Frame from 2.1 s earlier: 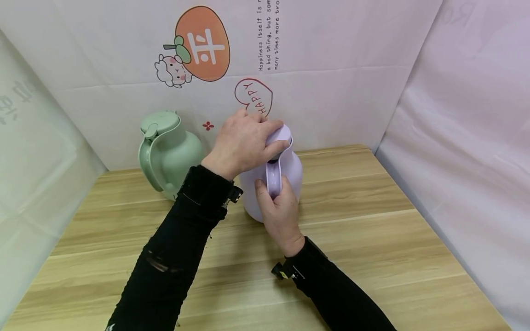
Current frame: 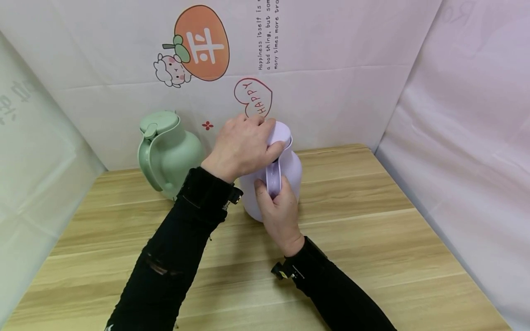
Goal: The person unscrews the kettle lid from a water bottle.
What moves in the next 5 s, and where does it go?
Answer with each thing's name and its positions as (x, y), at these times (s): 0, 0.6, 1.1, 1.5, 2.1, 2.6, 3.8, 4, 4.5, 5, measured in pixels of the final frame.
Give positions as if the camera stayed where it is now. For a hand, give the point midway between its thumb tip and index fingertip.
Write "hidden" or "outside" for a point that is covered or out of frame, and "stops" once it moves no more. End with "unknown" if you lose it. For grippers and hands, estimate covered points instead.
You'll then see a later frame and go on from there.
left hand: (280, 136) (287, 134) (285, 137) (287, 137) (290, 130) (290, 135) (293, 134) (293, 133) (290, 133) (289, 129)

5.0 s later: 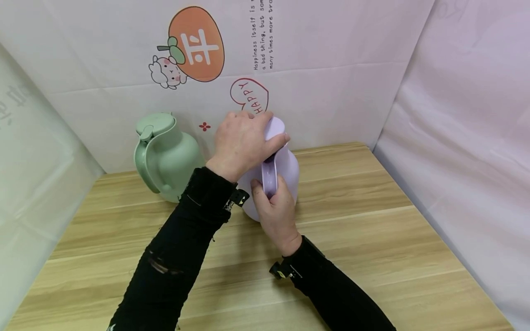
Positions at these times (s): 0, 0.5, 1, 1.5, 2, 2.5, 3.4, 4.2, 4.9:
purple kettle: (268, 175) (267, 174) (267, 174) (267, 175) (267, 175) (267, 175) (269, 172) (274, 166) (281, 157)
purple and white kettle lid: (266, 130) (266, 124) (266, 117) (248, 113) (232, 119) (223, 127) (214, 150) (221, 166) (236, 174)
left hand: (283, 128) (283, 119) (276, 105) (244, 95) (228, 107) (216, 114) (207, 142) (215, 165) (230, 172)
right hand: (262, 181) (263, 181) (263, 180) (262, 181) (262, 181) (262, 181) (271, 177) (285, 168) (293, 153)

